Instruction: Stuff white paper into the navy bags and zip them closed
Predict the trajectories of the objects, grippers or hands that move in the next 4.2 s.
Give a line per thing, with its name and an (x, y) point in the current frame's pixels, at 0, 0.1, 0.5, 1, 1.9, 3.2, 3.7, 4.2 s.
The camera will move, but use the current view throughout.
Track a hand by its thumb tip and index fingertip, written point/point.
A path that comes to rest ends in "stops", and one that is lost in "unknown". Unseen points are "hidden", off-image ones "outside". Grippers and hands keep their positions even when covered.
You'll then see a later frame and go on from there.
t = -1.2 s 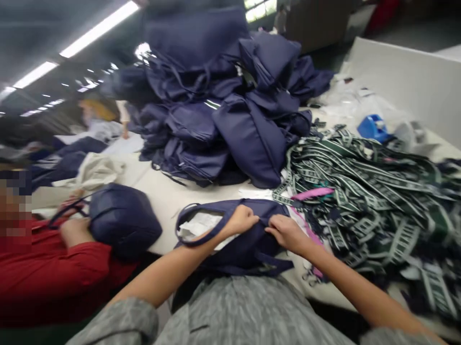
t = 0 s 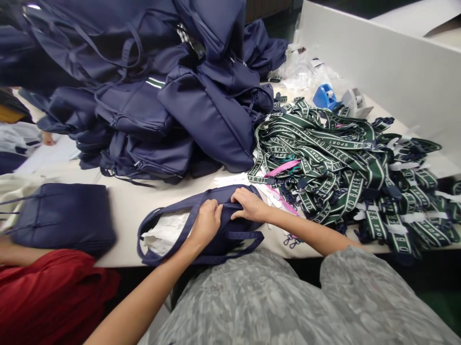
navy bag with handles: (202, 228) (202, 227) (202, 227) (201, 229) (223, 221) (216, 226) (210, 226) (203, 225)
left hand: (220, 205)/(217, 215) (221, 204)/(217, 214) (217, 209)/(213, 219) (204, 213)/(199, 224) (164, 233)/(161, 240) (158, 244)/(165, 246) unknown
right hand: (231, 219)/(234, 206) (231, 218)/(235, 206) (230, 217)/(236, 207) (230, 216)/(236, 207) (254, 198)/(267, 192) (259, 197)/(267, 190) unknown

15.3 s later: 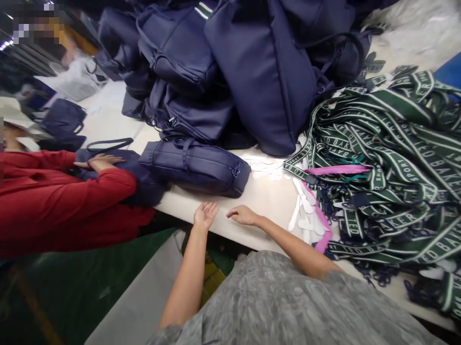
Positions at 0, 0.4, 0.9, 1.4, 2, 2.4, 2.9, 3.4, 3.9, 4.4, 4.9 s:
navy bag with handles: (196, 168) (196, 168) (196, 168) (195, 165) (201, 169) (201, 170) (199, 188) (206, 199) (209, 199) (207, 200) (200, 192)
left hand: (203, 205)/(207, 202) (187, 237)/(192, 231) (187, 247)/(189, 242) (201, 175)/(189, 173) (210, 179)/(210, 172) (205, 183)/(204, 178) (199, 187)/(192, 182) (183, 220)/(172, 221) (195, 222)/(192, 237) (191, 226)/(186, 241) (194, 224)/(189, 239)
right hand: (235, 212)/(228, 212) (231, 201)/(226, 201) (221, 189)/(221, 191) (212, 157)/(213, 151) (213, 151)/(219, 152) (217, 148)/(220, 153) (215, 194)/(215, 191) (222, 218)/(225, 213) (226, 203)/(232, 208) (228, 203)/(231, 205) (225, 205)/(227, 205)

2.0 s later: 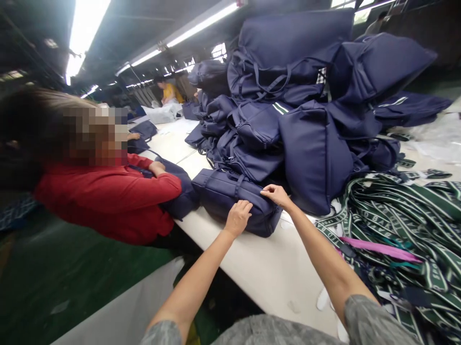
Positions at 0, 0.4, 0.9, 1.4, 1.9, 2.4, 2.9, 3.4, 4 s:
navy bag with handles: (236, 201) (237, 202) (232, 218) (233, 231) (235, 233) (233, 233) (229, 223) (229, 224) (228, 232)
left hand: (253, 213)/(255, 207) (250, 215)/(251, 211) (248, 217)/(244, 211) (223, 243)/(211, 241) (230, 251)/(225, 265) (226, 253)/(218, 268) (229, 252)/(220, 267) (230, 251)/(221, 267) (221, 264)/(210, 279)
right hand: (261, 191)/(264, 192) (266, 189)/(264, 194) (255, 229)/(255, 226) (255, 256)/(258, 253) (259, 242)/(263, 250) (261, 243)/(261, 247) (262, 244)/(262, 245) (256, 240)/(261, 242) (260, 254)/(261, 257)

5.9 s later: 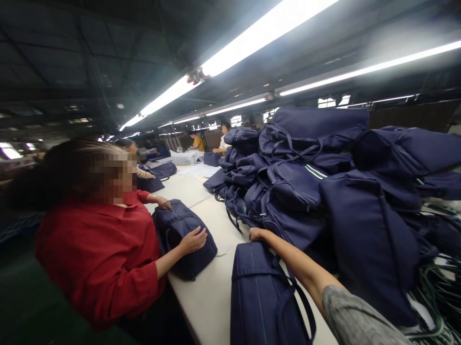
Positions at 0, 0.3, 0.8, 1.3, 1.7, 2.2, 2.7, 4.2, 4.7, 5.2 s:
navy bag with handles: (265, 307) (267, 307) (267, 326) (264, 320) (271, 331) outside (270, 327) outside outside outside
left hand: (202, 230)/(205, 228) (202, 227)/(206, 228) (205, 225)/(207, 227) (200, 222)/(205, 227) (239, 322)/(236, 308) outside outside (233, 330)/(234, 330) (232, 333)/(232, 333) (230, 334)/(233, 337)
right hand: (252, 245)/(249, 244) (251, 241)/(251, 241) (247, 245)/(246, 245) (239, 246)/(245, 248) (242, 245)/(243, 250) (252, 239)/(255, 244) unknown

